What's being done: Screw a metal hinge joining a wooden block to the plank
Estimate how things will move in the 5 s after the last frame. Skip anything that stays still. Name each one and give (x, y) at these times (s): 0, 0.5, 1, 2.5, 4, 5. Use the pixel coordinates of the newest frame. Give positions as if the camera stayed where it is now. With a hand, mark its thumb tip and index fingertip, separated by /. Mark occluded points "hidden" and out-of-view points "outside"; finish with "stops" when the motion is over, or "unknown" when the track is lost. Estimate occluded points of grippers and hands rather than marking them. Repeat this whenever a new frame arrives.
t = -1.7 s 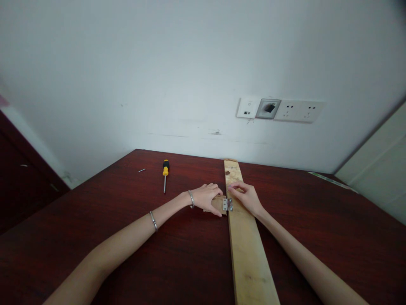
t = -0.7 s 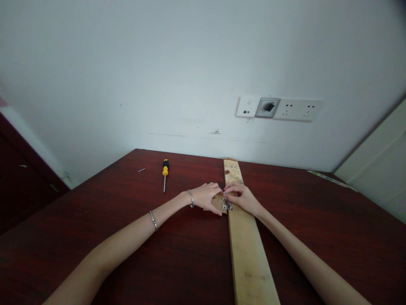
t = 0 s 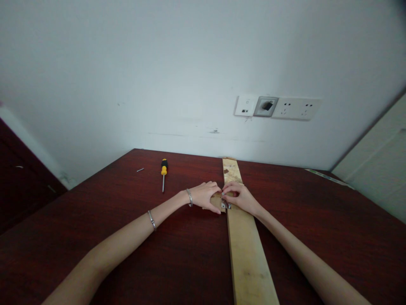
small silver screw: (140, 169) (140, 169) (140, 169) (140, 169) (141, 171) (212, 157)
left hand: (220, 216)/(220, 196) (219, 216)/(221, 195) (219, 216)/(221, 195) (216, 198)/(218, 183) (143, 171)/(139, 171) (209, 159)/(209, 160)
right hand: (222, 196)/(222, 196) (222, 196)/(223, 197) (223, 197)/(221, 193) (231, 189)/(227, 188) (233, 189)/(229, 190) (238, 183)/(234, 177)

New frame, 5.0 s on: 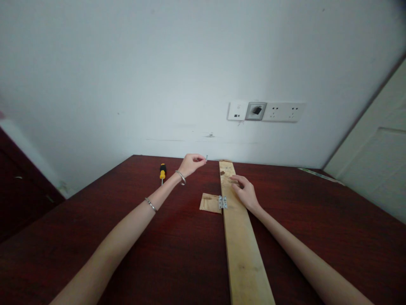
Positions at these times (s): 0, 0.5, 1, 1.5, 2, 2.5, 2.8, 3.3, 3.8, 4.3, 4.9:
small silver screw: (207, 158) (221, 173) (221, 176) (222, 183) (219, 196) (219, 199) (220, 199) (219, 201) (219, 201) (219, 202) hidden
left hand: (205, 161)/(205, 162) (221, 178)/(222, 179) (221, 181)/(222, 182) (215, 203)/(216, 189) (216, 218)/(216, 198) stops
right hand: (233, 184)/(230, 179) (226, 178)/(222, 177) (224, 179)/(224, 179) (223, 185)/(224, 186) (221, 196)/(222, 196) (220, 201)/(220, 200) (220, 202)/(220, 201) (219, 204)/(220, 204) (220, 206)/(220, 204) (221, 207)/(220, 203) (230, 191)/(228, 191)

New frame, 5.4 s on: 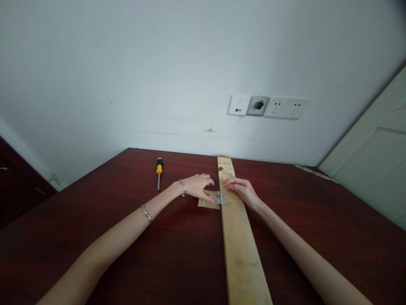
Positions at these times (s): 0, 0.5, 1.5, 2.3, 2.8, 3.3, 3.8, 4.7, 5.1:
yellow and black screwdriver: (159, 170) (159, 170) (159, 171) (201, 158) (233, 163) (236, 165) (244, 163) stops
left hand: (213, 203)/(213, 187) (162, 158)/(161, 155) (163, 166)/(158, 162) (203, 150)/(200, 146) (236, 159)/(232, 145) (242, 165)/(237, 145) (225, 161)/(222, 146) (215, 214)/(214, 194) (215, 213)/(213, 195)
right hand: (229, 187)/(226, 186) (230, 186)/(226, 185) (229, 186)/(225, 185) (233, 173)/(229, 169) (235, 165)/(234, 155) (236, 168)/(239, 148) (241, 165)/(245, 145) (245, 162)/(249, 148) (244, 163)/(247, 150)

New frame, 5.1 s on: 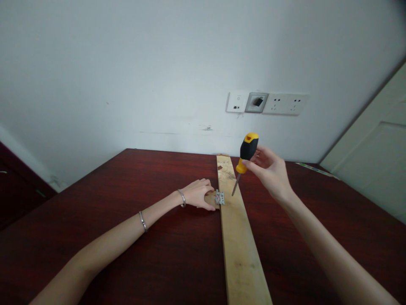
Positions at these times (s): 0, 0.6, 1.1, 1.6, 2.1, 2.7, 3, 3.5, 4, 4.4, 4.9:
yellow and black screwdriver: (244, 162) (241, 162) (228, 159) (226, 162) (224, 163) (223, 164) (222, 165) (222, 165) (224, 163) stops
right hand: (242, 162)/(246, 149) (240, 163)/(244, 149) (228, 161)/(231, 147) (226, 165)/(228, 149) (223, 167)/(225, 150) (222, 167)/(224, 151) (221, 168)/(224, 153) (221, 168)/(225, 152) (223, 165)/(227, 150) (225, 166)/(227, 152) (224, 166)/(231, 141)

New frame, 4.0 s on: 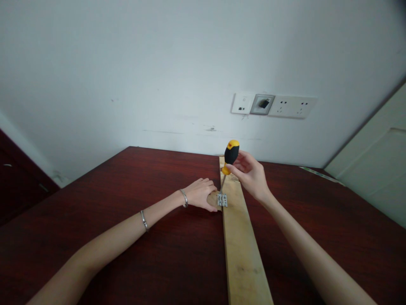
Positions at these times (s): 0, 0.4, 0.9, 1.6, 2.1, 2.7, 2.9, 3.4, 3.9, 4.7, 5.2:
right hand: (228, 167)/(231, 152) (229, 168)/(231, 153) (228, 168)/(237, 143) (236, 163)/(235, 143) (233, 164)/(235, 144) (235, 157)/(232, 145) (231, 154)/(228, 148) (230, 156)/(232, 147) (227, 161)/(227, 146) (234, 165)/(228, 143) (225, 166)/(225, 147)

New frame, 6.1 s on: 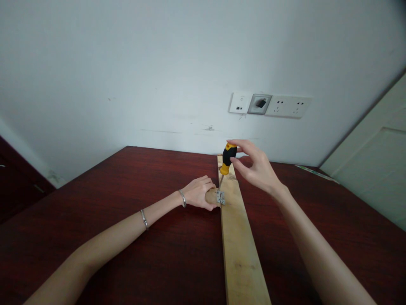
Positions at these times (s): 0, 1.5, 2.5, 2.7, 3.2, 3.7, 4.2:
right hand: (234, 159)/(227, 143) (227, 161)/(224, 141) (224, 162)/(227, 143) (224, 161)/(228, 142) (231, 160)/(230, 145) stops

